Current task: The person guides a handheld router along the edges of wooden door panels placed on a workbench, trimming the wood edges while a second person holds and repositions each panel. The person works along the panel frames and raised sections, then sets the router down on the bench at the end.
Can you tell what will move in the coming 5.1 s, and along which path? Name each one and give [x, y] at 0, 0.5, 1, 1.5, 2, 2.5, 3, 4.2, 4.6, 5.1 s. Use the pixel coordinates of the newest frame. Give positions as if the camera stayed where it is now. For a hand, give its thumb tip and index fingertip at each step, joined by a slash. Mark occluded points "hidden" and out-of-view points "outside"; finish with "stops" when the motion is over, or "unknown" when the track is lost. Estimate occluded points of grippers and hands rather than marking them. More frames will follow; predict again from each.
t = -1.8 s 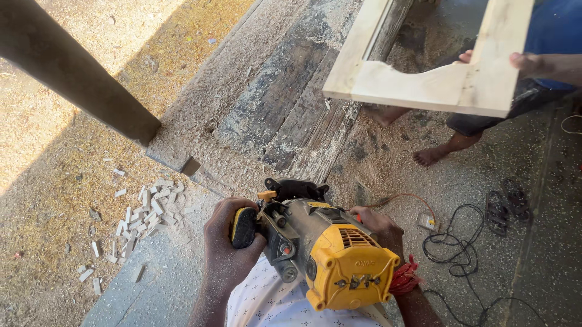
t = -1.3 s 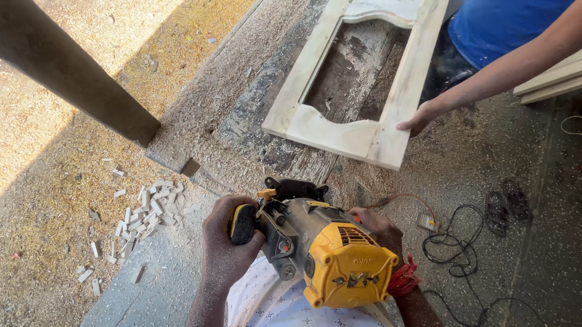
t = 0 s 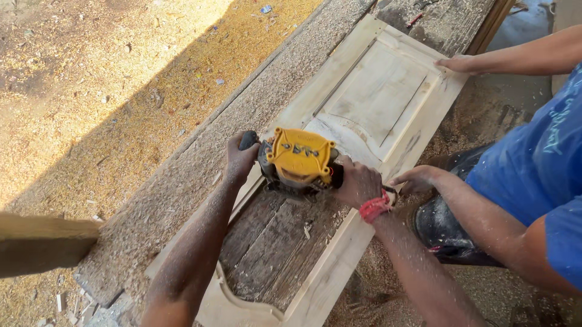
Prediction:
yellow and black wood router: [298, 163] [302, 136] [307, 122] [313, 123] [342, 130] [363, 150] [375, 167] [333, 261] [303, 309] [292, 315]
left hand: [263, 140]/[262, 135] [268, 118]/[267, 117] [269, 104]/[267, 104] [277, 104]/[277, 103] [308, 108]/[307, 109] [330, 125]/[330, 121] [343, 141]/[339, 138] [290, 233]/[289, 223] [256, 281]/[254, 273] [243, 290]/[239, 283]
right hand: [334, 187]/[346, 165] [334, 149]/[346, 141] [336, 141]/[350, 135] [344, 146]/[356, 137] [374, 158]/[382, 148] [391, 176]/[399, 167] [400, 196]/[410, 183] [357, 285]/[374, 272] outside/[349, 321] outside/[336, 321]

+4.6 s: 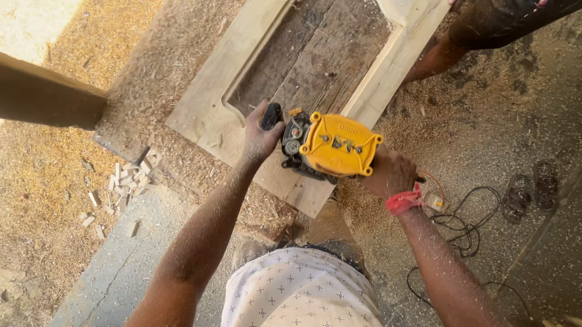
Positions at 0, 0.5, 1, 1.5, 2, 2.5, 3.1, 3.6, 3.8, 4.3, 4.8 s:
yellow and black wood router: [330, 148] [319, 154] [253, 131] [222, 96] [267, 36] outside [335, 73] [367, 279] [364, 319] outside outside
left hand: [281, 124]/[278, 117] [268, 134]/[263, 128] [206, 116]/[203, 110] [175, 80]/[176, 75] [218, 13]/[216, 10] outside [280, 45]/[280, 31] [300, 263]/[299, 228] [296, 310]/[300, 270] outside/[268, 317] outside/[223, 317]
right hand: [354, 169]/[375, 157] [344, 173]/[362, 158] [283, 140]/[305, 129] [268, 108]/[280, 101] [303, 56]/[321, 51] outside [366, 79]/[382, 62] [396, 243]/[420, 232] [396, 274]/[421, 263] [378, 281]/[399, 269] [361, 290]/[373, 275]

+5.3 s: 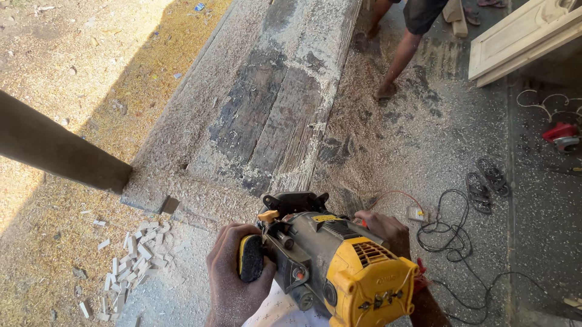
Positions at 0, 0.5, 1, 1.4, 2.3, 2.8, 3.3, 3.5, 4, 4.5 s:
yellow and black wood router: [335, 262] [327, 266] [321, 266] [322, 264] [320, 259] stops
left hand: [267, 260]/[258, 235] [258, 258]/[252, 232] [253, 260]/[249, 235] [253, 259]/[248, 233] [254, 253]/[249, 227] [256, 253]/[250, 226] [257, 255]/[253, 229] stops

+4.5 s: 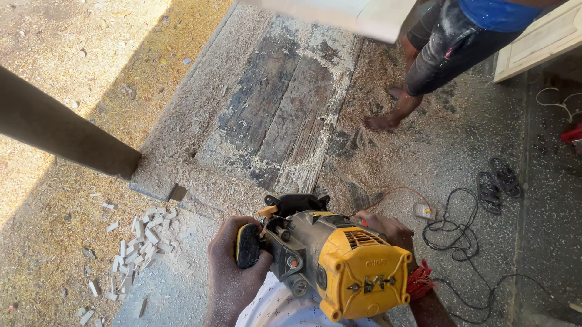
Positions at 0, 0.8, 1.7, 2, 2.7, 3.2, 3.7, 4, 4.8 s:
yellow and black wood router: [329, 256] [324, 249] [302, 75] [280, 39] [274, 29] [276, 23] [304, 26] [319, 31] [344, 52]
left hand: [264, 254]/[258, 226] [258, 246]/[253, 221] [262, 62]/[257, 59] [248, 28]/[245, 27] [241, 20]/[240, 22] [244, 15]/[243, 17] [273, 17]/[272, 20] [288, 18]/[287, 21] [315, 37]/[313, 38]
right hand: [355, 231]/[363, 214] [351, 224]/[359, 208] [329, 84]/[335, 71] [307, 46]/[312, 36] [299, 42]/[303, 35] [300, 39]/[307, 31] [329, 43]/[336, 37] [344, 48]/[349, 41] [366, 70]/[373, 61]

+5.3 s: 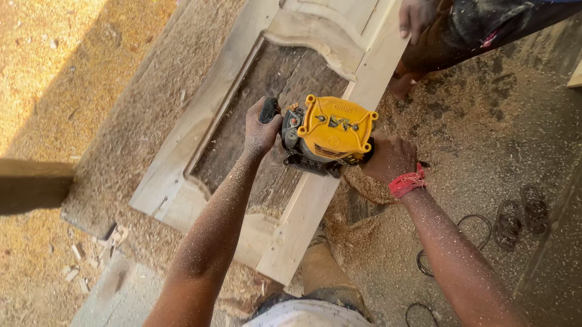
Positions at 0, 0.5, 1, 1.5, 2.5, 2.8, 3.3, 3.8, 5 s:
yellow and black wood router: [327, 135] [301, 197] [290, 222] [224, 213] [197, 138] [226, 89] [263, 23] [280, 70] outside
left hand: [281, 116]/[278, 112] [248, 180]/[246, 175] [236, 207]/[231, 200] [174, 208]/[170, 204] [149, 131]/[148, 129] [176, 78]/[174, 77] [208, 8]/[204, 9] [233, 63]/[226, 56] outside
right hand: [358, 156]/[372, 144] [330, 215]/[347, 200] [319, 243]/[332, 225] [258, 217]/[276, 204] [245, 148]/[255, 137] [266, 106]/[273, 94] [294, 47]/[302, 31] [316, 92]/[321, 84] outside

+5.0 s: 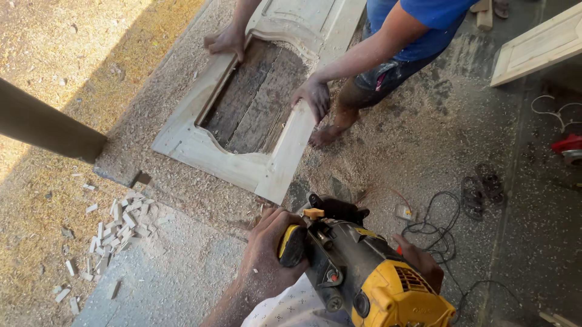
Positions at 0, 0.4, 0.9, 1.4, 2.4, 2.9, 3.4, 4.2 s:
yellow and black wood router: [368, 272] [393, 282] [402, 280] [393, 274] [390, 275] [391, 272] [385, 270] [382, 269]
left hand: [305, 258]/[301, 226] [330, 266]/[327, 239] [343, 259]/[340, 230] [332, 254]/[329, 226] [331, 258]/[327, 230] [332, 253]/[329, 226] [329, 254]/[328, 226] [326, 253]/[327, 226]
right hand: [391, 250]/[404, 227] [410, 255]/[422, 231] [418, 250]/[428, 231] [413, 244]/[422, 224] [411, 243]/[421, 223] [411, 244]/[422, 224] [408, 246]/[421, 226] [406, 246]/[420, 227]

